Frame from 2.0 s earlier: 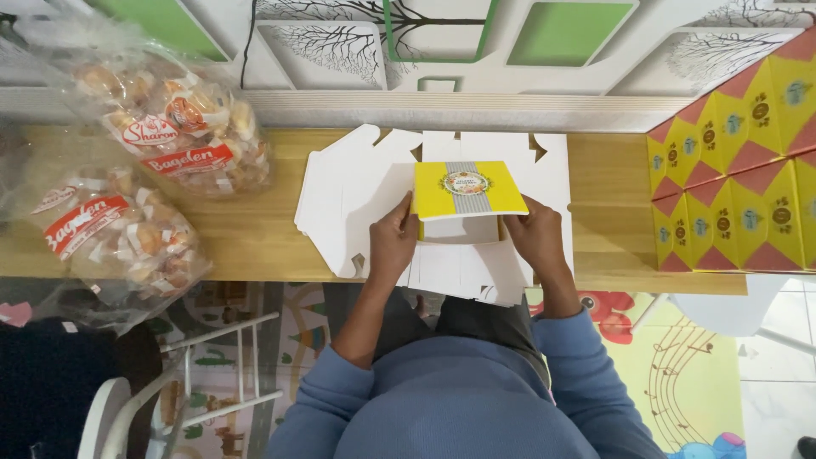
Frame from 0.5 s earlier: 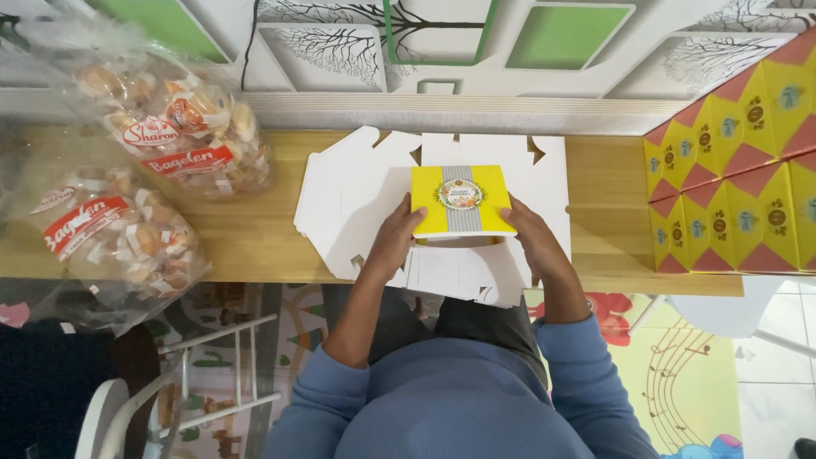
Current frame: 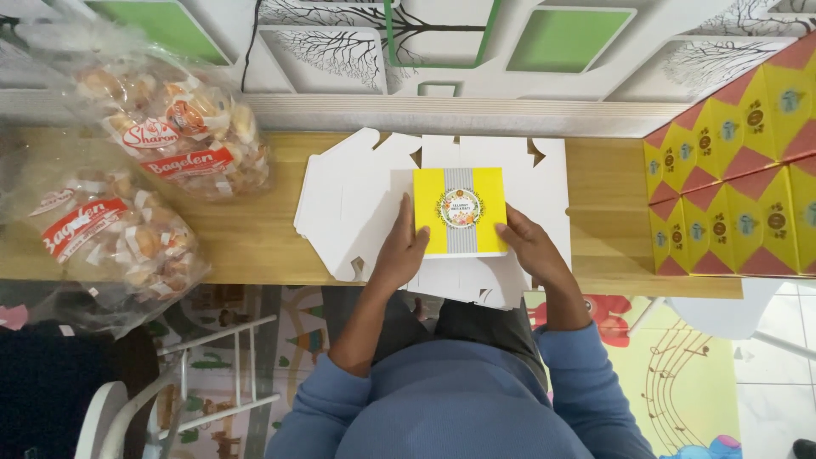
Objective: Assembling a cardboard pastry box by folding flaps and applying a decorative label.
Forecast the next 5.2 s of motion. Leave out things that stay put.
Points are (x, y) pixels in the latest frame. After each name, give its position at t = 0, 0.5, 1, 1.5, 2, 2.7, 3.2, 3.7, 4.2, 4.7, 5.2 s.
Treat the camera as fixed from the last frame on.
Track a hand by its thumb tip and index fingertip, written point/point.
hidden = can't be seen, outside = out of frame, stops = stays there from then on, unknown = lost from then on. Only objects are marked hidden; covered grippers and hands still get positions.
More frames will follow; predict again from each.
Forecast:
yellow pastry box with floral label: (460, 213) (457, 208) (457, 206) (464, 216) (477, 257) (477, 232) (473, 228) (472, 227) (472, 227) (480, 204) (476, 208)
left hand: (433, 232)/(411, 195) (441, 188)/(420, 164) (436, 265)/(421, 218) (441, 229)/(447, 216) (443, 221)/(452, 215) (445, 213)/(453, 209) (454, 227)/(449, 218) (455, 216)/(456, 202) (443, 211)/(456, 200) (433, 227)/(437, 207) (469, 275)/(413, 225)
right hand: (493, 227)/(493, 200) (468, 188)/(487, 158) (499, 258)/(506, 198) (498, 223)/(492, 213) (503, 224)/(498, 219) (505, 214)/(506, 214) (494, 227)/(497, 225) (492, 220)/(490, 204) (493, 215)/(487, 208) (491, 242)/(490, 232) (524, 260)/(523, 250)

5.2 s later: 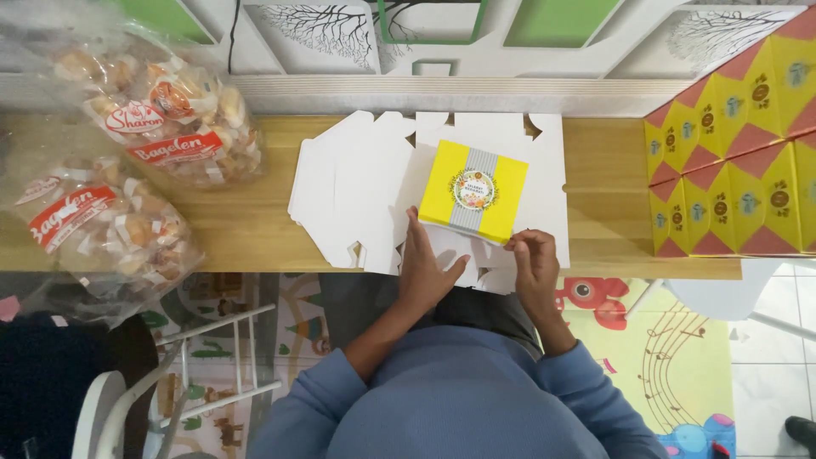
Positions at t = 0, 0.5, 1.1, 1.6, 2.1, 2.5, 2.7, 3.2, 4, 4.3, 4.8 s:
yellow pastry box with floral label: (473, 193) (481, 189) (494, 185) (491, 184) (490, 184) (491, 184) (491, 183) (488, 184) (485, 181) (488, 180) (474, 181)
left hand: (467, 261)/(409, 211) (494, 257)/(426, 183) (494, 240)/(454, 180) (495, 251)/(474, 190) (495, 248)/(479, 187) (498, 247)/(485, 191) (499, 248)/(486, 190) (493, 249)/(477, 188) (495, 248)/(471, 187) (494, 241)/(456, 181) (459, 241)/(430, 192)
right hand: (523, 244)/(522, 234) (500, 243)/(502, 234) (486, 233)/(500, 213) (485, 219)/(498, 190) (487, 213)/(495, 194) (487, 214)/(506, 171) (492, 207)/(508, 169) (483, 212)/(495, 180) (493, 198)/(497, 178) (477, 212)/(473, 198) (523, 228)/(524, 212)

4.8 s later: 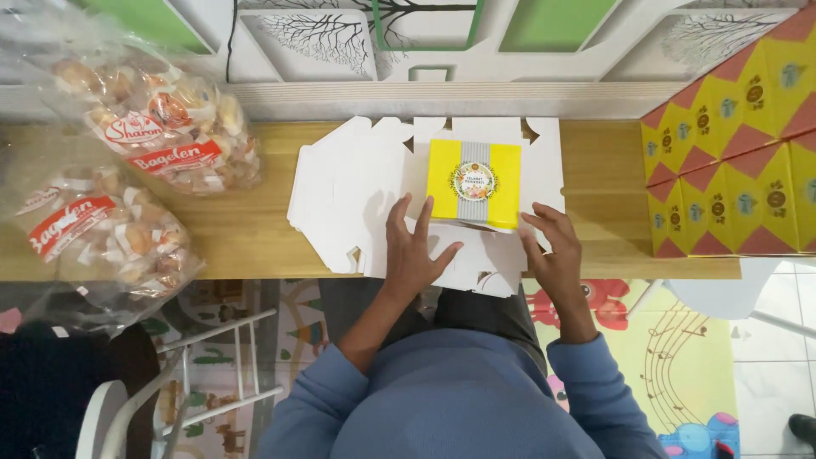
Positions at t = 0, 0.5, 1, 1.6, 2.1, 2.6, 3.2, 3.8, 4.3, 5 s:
left hand: (459, 245)/(429, 197) (491, 237)/(482, 230) (495, 234)/(490, 232) (496, 235)/(494, 235) (495, 232)/(501, 230) (447, 229)/(452, 217) (452, 225)/(451, 218) (457, 225)/(455, 222) (442, 227)/(445, 222) (464, 185)/(447, 150)
right hand: (522, 231)/(524, 215) (511, 229)/(518, 223) (511, 227)/(522, 213) (506, 226)/(515, 210) (509, 221)/(515, 223) (503, 227)/(495, 219) (496, 225)/(493, 221) (485, 224)/(485, 219) (501, 223)/(500, 219) (487, 174)/(501, 148)

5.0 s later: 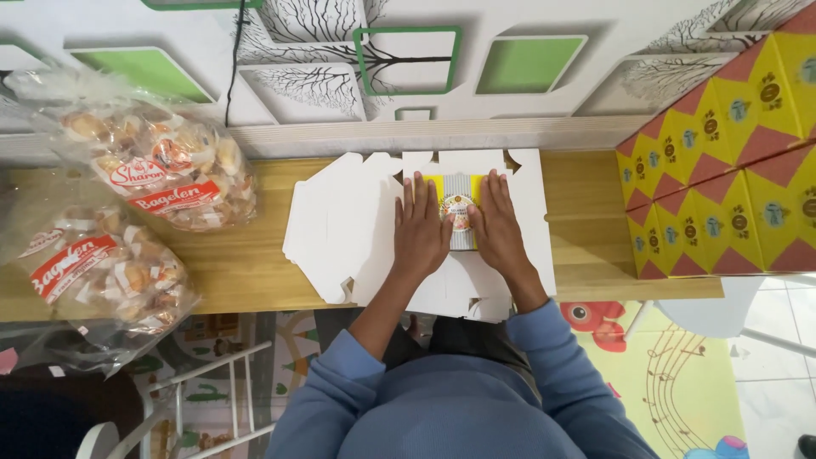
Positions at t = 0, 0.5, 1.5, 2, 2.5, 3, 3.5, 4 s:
yellow pastry box with floral label: (458, 213) (456, 213) (595, 172) stops
flat white die-cut box blank: (385, 223) (385, 223) (443, 232) (424, 237) (416, 237) (404, 240) (395, 248) (397, 242)
left hand: (450, 216)/(433, 184) (419, 224)/(402, 205) (463, 324)/(451, 249) (455, 321)/(437, 252) (451, 318)/(420, 254) (426, 299)/(431, 276) (428, 278)/(421, 281) (423, 263)/(413, 247)
right hand: (472, 205)/(484, 180) (513, 229)/(505, 218) (632, 209)/(641, 231) (541, 237)/(573, 221) (518, 281)/(544, 246) (491, 298)/(499, 260) (474, 280)/(466, 271) (465, 267)/(474, 234)

